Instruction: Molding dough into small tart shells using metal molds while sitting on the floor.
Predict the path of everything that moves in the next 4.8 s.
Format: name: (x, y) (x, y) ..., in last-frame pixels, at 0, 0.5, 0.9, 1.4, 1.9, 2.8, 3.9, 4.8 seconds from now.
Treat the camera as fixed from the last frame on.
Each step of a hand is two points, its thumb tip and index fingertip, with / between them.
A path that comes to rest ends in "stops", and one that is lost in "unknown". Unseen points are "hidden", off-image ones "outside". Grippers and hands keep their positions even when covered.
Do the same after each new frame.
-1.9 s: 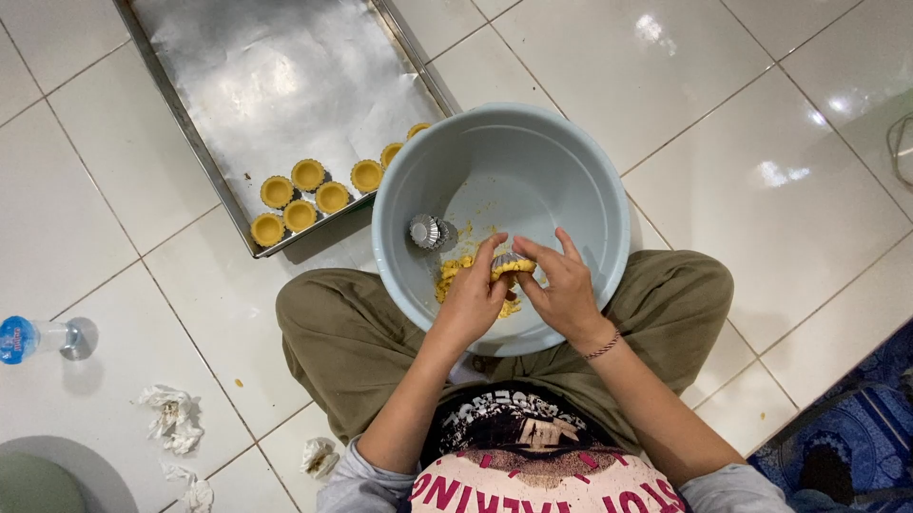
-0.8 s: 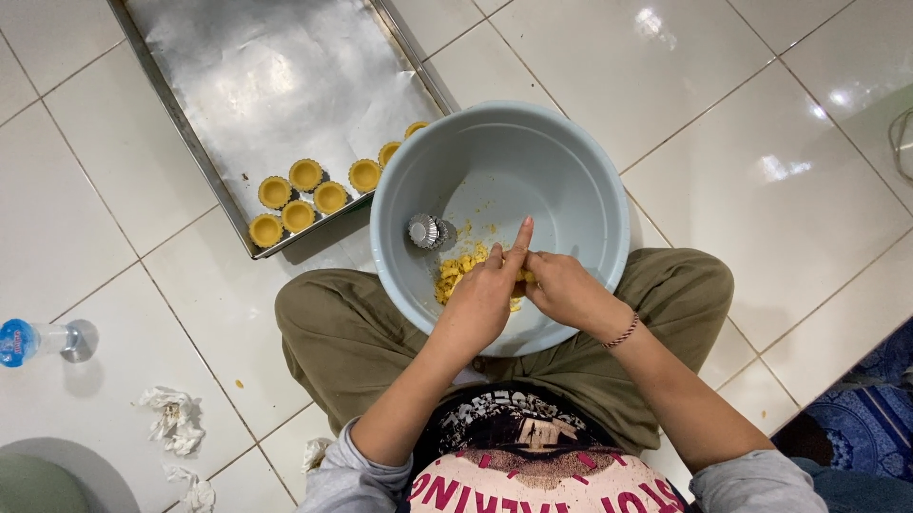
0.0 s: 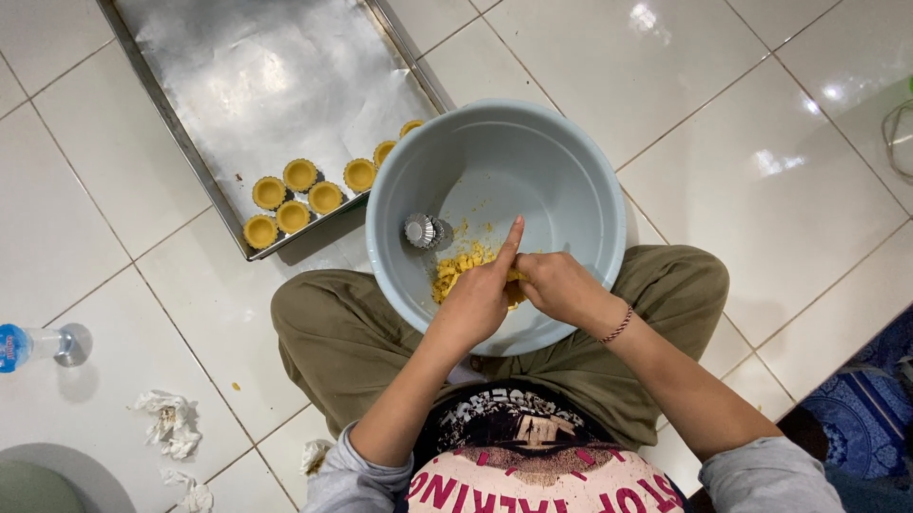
left hand: (498, 288)/(518, 217) (501, 282)/(509, 242) (503, 282)/(516, 231) (498, 282)/(519, 221) (497, 282)/(506, 240) (513, 280)/(521, 266) (511, 280)/(522, 255) (514, 281)/(518, 253)
right hand: (528, 279)/(523, 275) (524, 269)/(514, 248) (526, 276)/(522, 265) (519, 281)/(526, 275) (520, 274)/(510, 253) (487, 351)/(463, 304) (484, 313)/(469, 263) (518, 273)/(515, 229)

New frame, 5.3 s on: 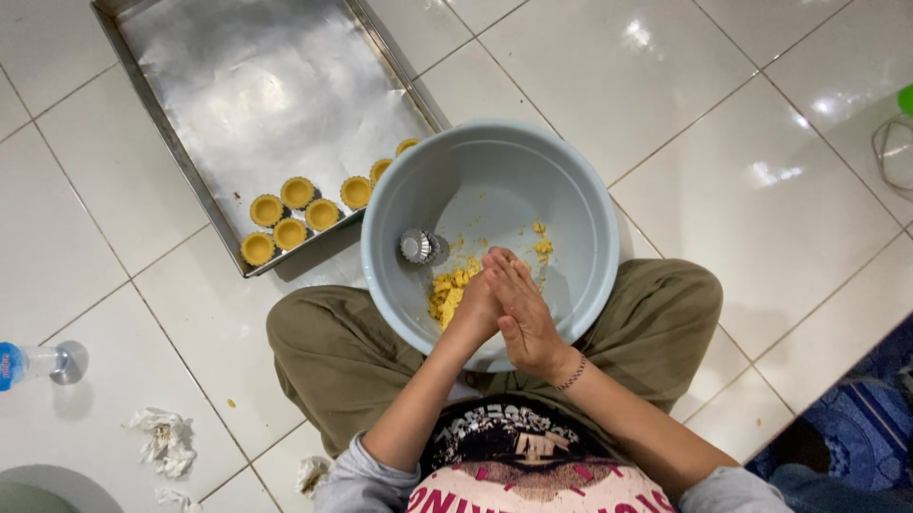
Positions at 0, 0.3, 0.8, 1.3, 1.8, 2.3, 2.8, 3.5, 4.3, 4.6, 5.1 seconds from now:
fluted metal tart mold lined with yellow dough: (509, 276) (512, 274) (518, 283) (518, 279) (519, 289) (521, 291) (518, 297) (509, 288) (504, 278) (503, 284) (510, 275)
left hand: (516, 289)/(524, 274) (508, 276)/(504, 247) (511, 285)/(512, 247) (513, 286)/(505, 233) (513, 295)/(507, 239) (516, 288)/(525, 262) (509, 301)/(514, 243) (498, 284)/(509, 264) (503, 290)/(514, 274) (498, 285)/(501, 256) (504, 279)/(509, 246)
right hand: (496, 317)/(480, 265) (512, 273)/(512, 260) (515, 272)/(515, 265) (514, 271)/(512, 255) (510, 283)/(505, 252) (515, 282)/(512, 264) (516, 288)/(517, 275) (516, 320)/(503, 264) (489, 337)/(469, 280) (513, 281)/(511, 228) (502, 272)/(509, 230)

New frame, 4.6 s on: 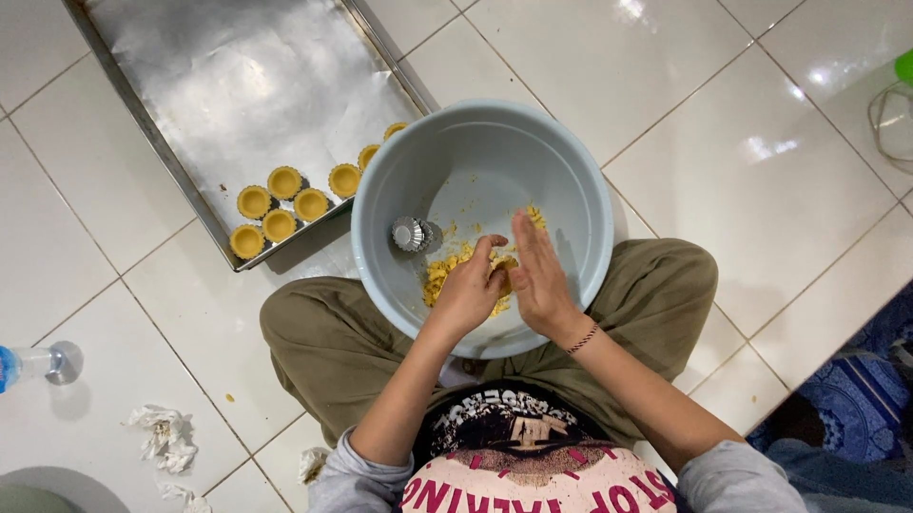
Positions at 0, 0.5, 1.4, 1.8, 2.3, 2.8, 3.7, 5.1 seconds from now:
left hand: (499, 275)/(502, 246) (505, 269)/(510, 235) (502, 276)/(514, 255) (504, 266)/(508, 241) (506, 276)/(518, 253) (510, 292)/(513, 271) (522, 281)/(513, 232) (502, 271)/(501, 213)
right hand: (514, 271)/(513, 217) (503, 262)/(511, 219) (463, 341)/(447, 298) (507, 266)/(510, 223) (519, 265)/(515, 213) (487, 316)/(475, 255) (486, 305)/(479, 251) (508, 269)/(507, 256)

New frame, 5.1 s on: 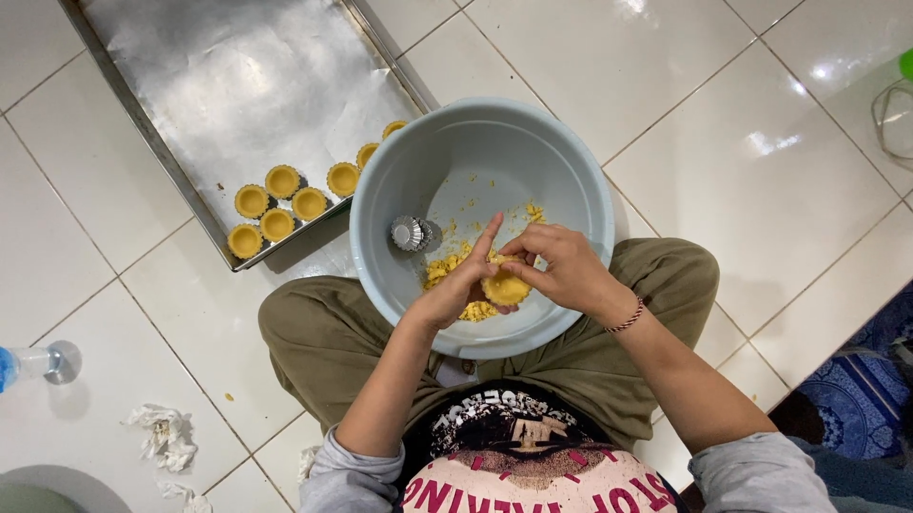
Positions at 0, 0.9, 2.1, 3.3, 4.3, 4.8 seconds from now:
fluted metal tart mold lined with yellow dough: (505, 282) (507, 283) (509, 276) (521, 261) (512, 261) (513, 270)
left hand: (500, 268)/(498, 210) (508, 281)/(498, 225) (456, 236)/(503, 220) (480, 229)/(522, 202) (512, 266)/(506, 232) (515, 278)/(506, 231)
right hand: (506, 266)/(505, 254) (509, 273)/(514, 262) (510, 270)/(513, 226) (537, 232)/(525, 174) (511, 250)/(514, 239) (514, 257)/(515, 251)

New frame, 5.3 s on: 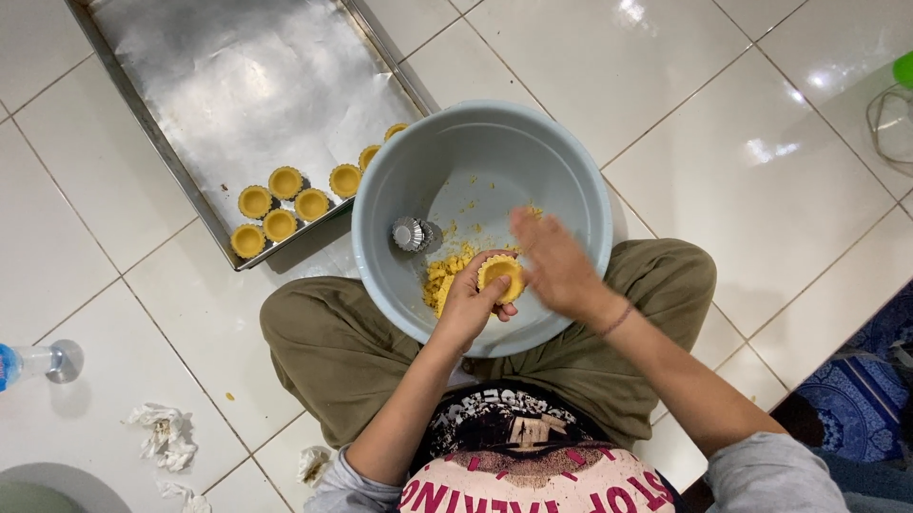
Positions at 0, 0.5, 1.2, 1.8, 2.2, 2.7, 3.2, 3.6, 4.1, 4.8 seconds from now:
left hand: (504, 277)/(508, 253) (502, 284)/(509, 256) (502, 291)/(491, 230) (501, 289)/(494, 229) (502, 288)/(496, 228) (502, 293)/(502, 231) (506, 269)/(509, 231) (474, 237)/(507, 216) (460, 240)/(510, 215) (499, 257)/(503, 210)
right hand: (520, 274)/(506, 223) (518, 268)/(511, 213) (508, 276)/(502, 241) (506, 277)/(505, 263) (503, 277)/(503, 261) (502, 279)/(501, 264) (524, 263)/(528, 220) (553, 236)/(541, 192) (527, 286)/(524, 204) (510, 267)/(508, 249)

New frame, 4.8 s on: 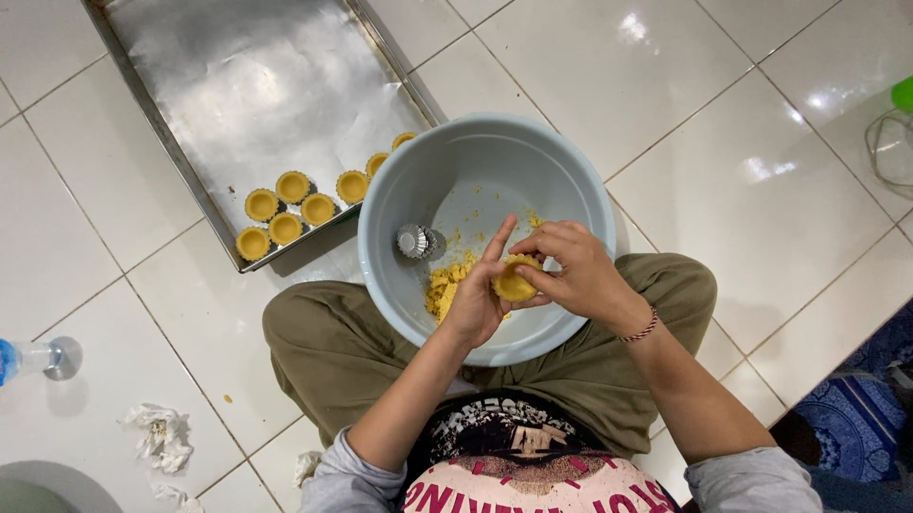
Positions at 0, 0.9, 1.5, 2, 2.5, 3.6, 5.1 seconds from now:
left hand: (505, 262)/(509, 216) (485, 234)/(506, 221) (445, 241)/(505, 216) (453, 238)/(503, 207) (467, 237)/(521, 227) (460, 232)/(519, 220) (456, 225)/(513, 220)
right hand: (515, 272)/(513, 254) (498, 266)/(472, 229) (506, 303)/(501, 219) (512, 265)/(509, 243) (532, 270)/(503, 218) (510, 267)/(497, 231) (516, 268)/(506, 256)

